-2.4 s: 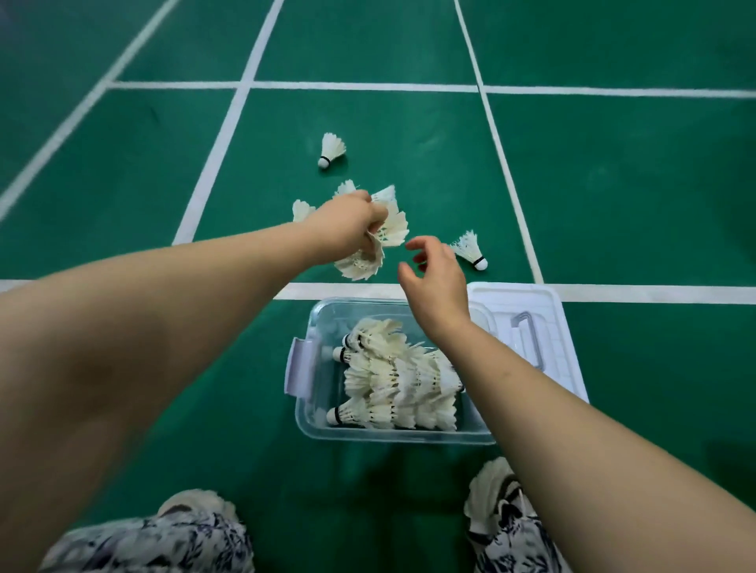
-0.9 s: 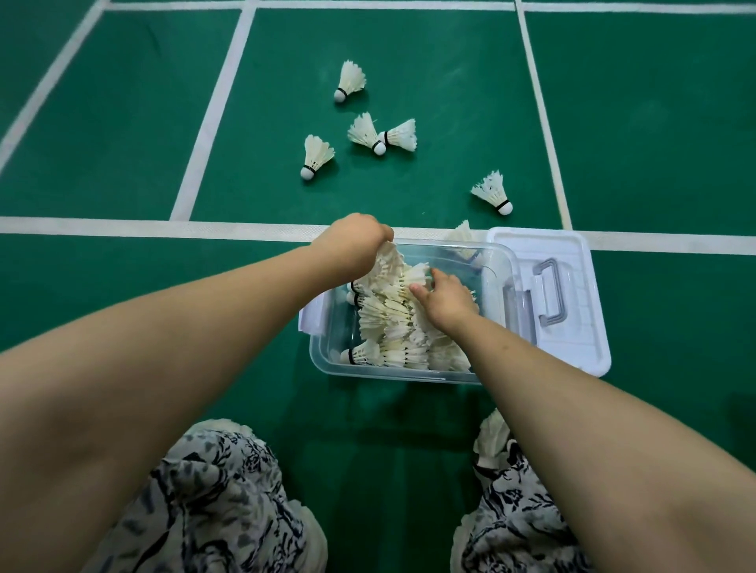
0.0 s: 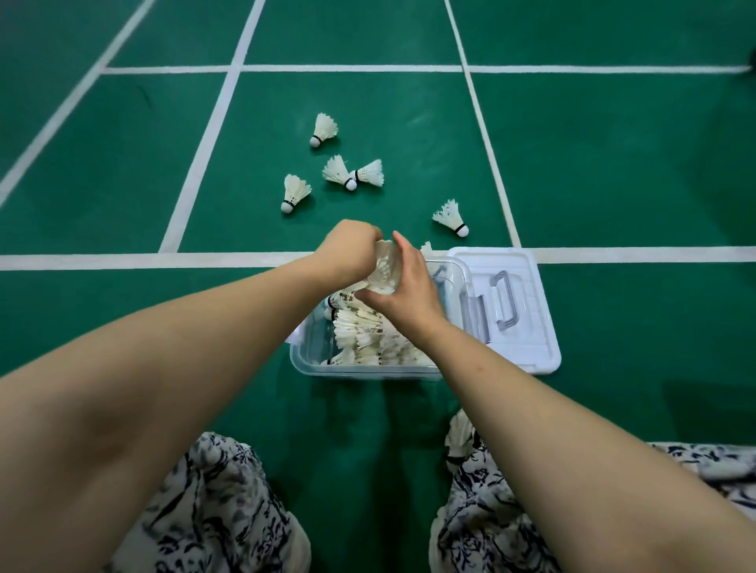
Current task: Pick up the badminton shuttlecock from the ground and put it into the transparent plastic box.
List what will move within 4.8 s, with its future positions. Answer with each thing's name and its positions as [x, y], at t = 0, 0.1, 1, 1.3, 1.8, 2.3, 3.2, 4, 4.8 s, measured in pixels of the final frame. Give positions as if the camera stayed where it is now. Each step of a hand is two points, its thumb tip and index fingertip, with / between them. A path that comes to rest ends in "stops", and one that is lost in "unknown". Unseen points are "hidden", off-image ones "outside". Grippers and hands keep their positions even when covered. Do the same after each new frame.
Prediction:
bunch of white shuttlecocks: [383, 267] [392, 268] [409, 290] [400, 292] [393, 290] stops
white feather shuttlecock: [428, 252] [428, 252] [428, 252] [428, 252] [428, 252] [428, 252] [428, 252] [350, 205] [290, 211]
white feather shuttlecock: [451, 219] [451, 219] [451, 219] [451, 219] [451, 219] [451, 219] [451, 219] [421, 237] hidden
left hand: [359, 247]/[370, 252] [369, 250]/[378, 252] [371, 237]/[374, 238] [367, 237]/[372, 240] [365, 233]/[374, 234] [371, 218]/[379, 216] [431, 236]/[415, 227] [353, 182]/[349, 190] [297, 182]/[278, 170]
right hand: [355, 289]/[394, 232] [364, 281]/[399, 239] [407, 285]/[431, 283] [398, 288]/[421, 284] [418, 304]/[410, 288] [409, 258]/[398, 251] [438, 225]/[439, 217] [420, 205]/[412, 199] [412, 222]/[419, 226]

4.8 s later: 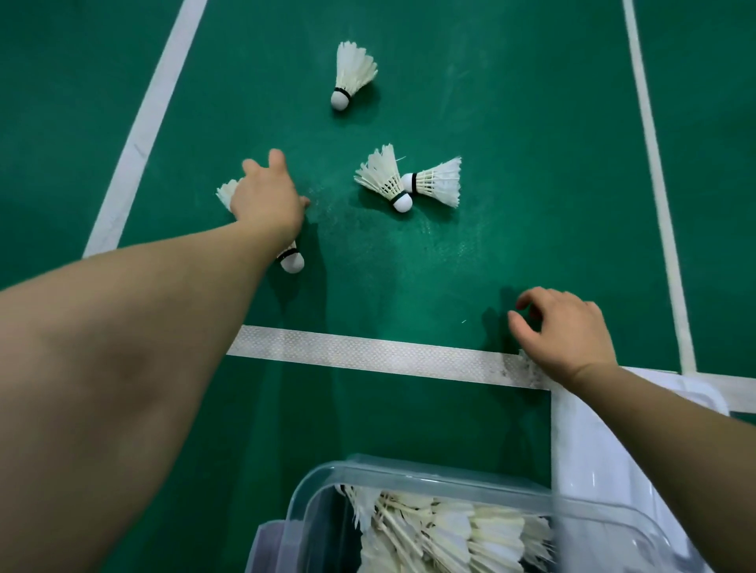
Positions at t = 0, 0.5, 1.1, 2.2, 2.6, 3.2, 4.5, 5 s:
white feather shuttlecock: [289, 255] [307, 272] [364, 249] [315, 489] outside outside outside outside
white feather shuttlecock: hidden hidden [452, 242] [529, 373] hidden hidden hidden outside
white feather shuttlecock: [232, 195] [302, 210] [383, 227] [369, 417] hidden hidden outside hidden
white feather shuttlecock: [384, 178] [384, 178] [400, 196] [413, 337] outside outside outside outside
white feather shuttlecock: [436, 182] [436, 182] [439, 181] [500, 283] outside outside [502, 532] hidden
left hand: [307, 196]/[273, 169] [345, 213]/[327, 177] [387, 167]/[374, 175] [421, 323]/[374, 340] outside outside outside outside
right hand: [509, 310]/[516, 308] [502, 291]/[522, 325] [444, 191]/[456, 189] [552, 334]/[540, 345] outside outside [551, 563]/[566, 559] outside

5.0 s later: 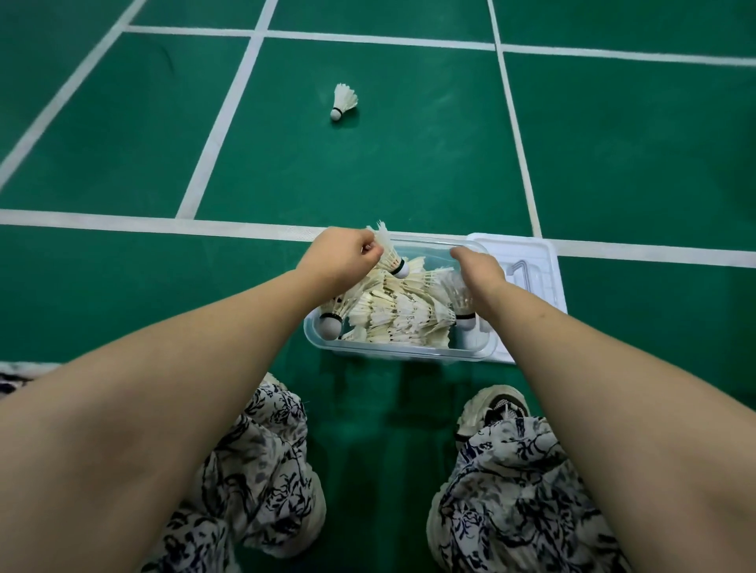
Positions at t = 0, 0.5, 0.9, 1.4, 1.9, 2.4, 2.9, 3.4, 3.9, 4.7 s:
white feather shuttlecock: [337, 311] [334, 313] [336, 308] [330, 308] [323, 306] [322, 307] [325, 325] stops
white feather shuttlecock: [457, 298] [427, 301] [398, 296] [389, 296] [364, 328] [363, 330] hidden hidden hidden hidden
white feather shuttlecock: [389, 252] [387, 254] [385, 244] [376, 243] [367, 242] [371, 248] [392, 272] [393, 290] [412, 312] [385, 331]
left hand: [378, 238]/[364, 254] [376, 240]/[362, 255] [372, 232]/[361, 247] [362, 231]/[352, 246] [352, 232]/[343, 251] [359, 237]/[347, 253] [385, 261]/[365, 277] [390, 280]/[365, 289] [384, 261]/[368, 259] [377, 258]/[364, 268]
right hand: [448, 248]/[449, 261] [441, 313]/[439, 290] [408, 296]/[413, 295] [410, 289]/[417, 292] [366, 333]/[368, 342] [367, 315]/[377, 320] [400, 284]/[387, 232] [386, 286]/[397, 270] [413, 295]/[430, 298] [393, 341]/[398, 349]

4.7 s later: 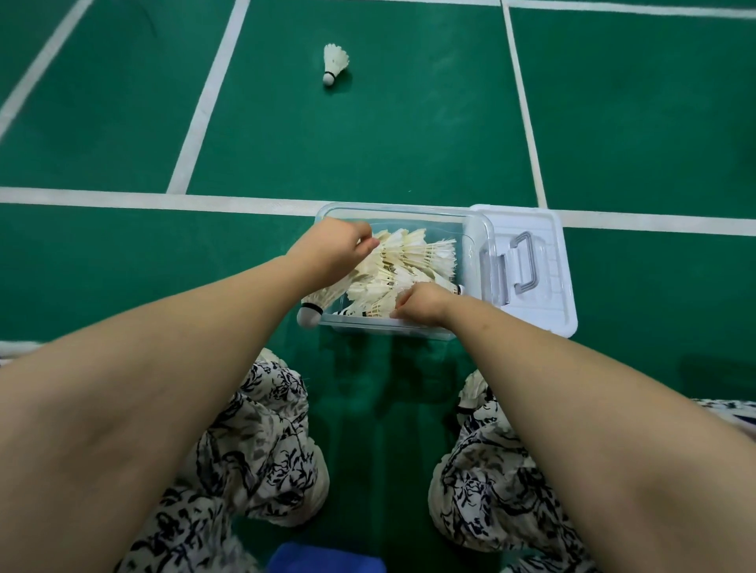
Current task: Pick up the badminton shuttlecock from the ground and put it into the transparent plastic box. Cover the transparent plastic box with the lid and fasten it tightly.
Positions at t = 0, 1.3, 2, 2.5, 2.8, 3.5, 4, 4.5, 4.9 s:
white feather shuttlecock: [321, 301] [377, 287] [381, 285] [383, 280] [388, 281] [405, 279] [440, 297] [428, 306] hidden
white feather shuttlecock: hidden [411, 268] [416, 308] hidden hidden hidden hidden hidden hidden
left hand: [375, 230]/[361, 241] [414, 199]/[414, 186] [399, 206]/[396, 194] [398, 209]/[395, 201] [406, 207]/[404, 200] [425, 197]/[429, 186] [419, 193]/[424, 177] [400, 196]/[406, 178] [399, 191]/[403, 186]
right hand: [392, 315]/[398, 324] [422, 272]/[432, 271] [410, 311]/[418, 323] [409, 313]/[414, 311] [410, 296]/[414, 284] [413, 259]/[431, 260] [437, 273]/[449, 281] [425, 307]/[438, 309] [448, 248]/[464, 260]

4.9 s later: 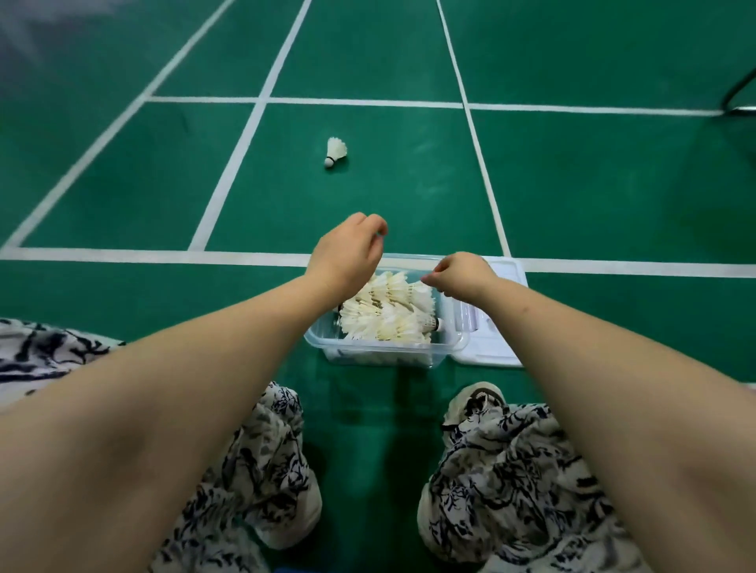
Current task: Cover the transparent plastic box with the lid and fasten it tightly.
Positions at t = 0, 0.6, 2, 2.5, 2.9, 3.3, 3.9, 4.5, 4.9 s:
white feather shuttlecock: [334, 151] [334, 151] [334, 151] [364, 158] [393, 172] [399, 179] [422, 266] [417, 317] [415, 325]
left hand: [378, 230]/[382, 228] [352, 183]/[353, 190] [345, 159]/[338, 132] [357, 169]/[367, 147] [385, 179]/[397, 148] [386, 193]/[406, 150] [406, 285]/[416, 223] [406, 321]/[404, 269] [408, 331]/[403, 321]
right hand: [420, 275]/[435, 287] [407, 197]/[397, 204] [363, 157]/[378, 142] [374, 160]/[391, 144] [385, 157]/[405, 150] [405, 169]/[406, 177] [435, 263]/[442, 274] [425, 304]/[424, 313] [432, 319]/[428, 321]

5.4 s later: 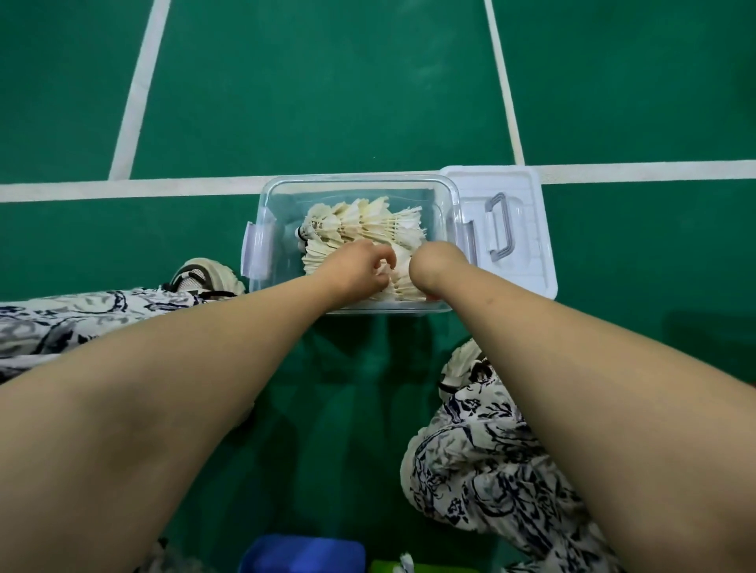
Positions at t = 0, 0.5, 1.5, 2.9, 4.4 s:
white plastic lid with handle: [496, 234] [496, 234] [496, 234] [532, 237] [360, 250]
left hand: [385, 272]/[392, 265] [385, 273]/[390, 255] [528, 159]/[526, 161] [495, 185]/[501, 178] [320, 229]/[319, 224]
right hand: [426, 272]/[422, 281] [423, 277]/[420, 277] [588, 117]/[575, 125] [539, 223]/[531, 228] [358, 219]/[365, 228]

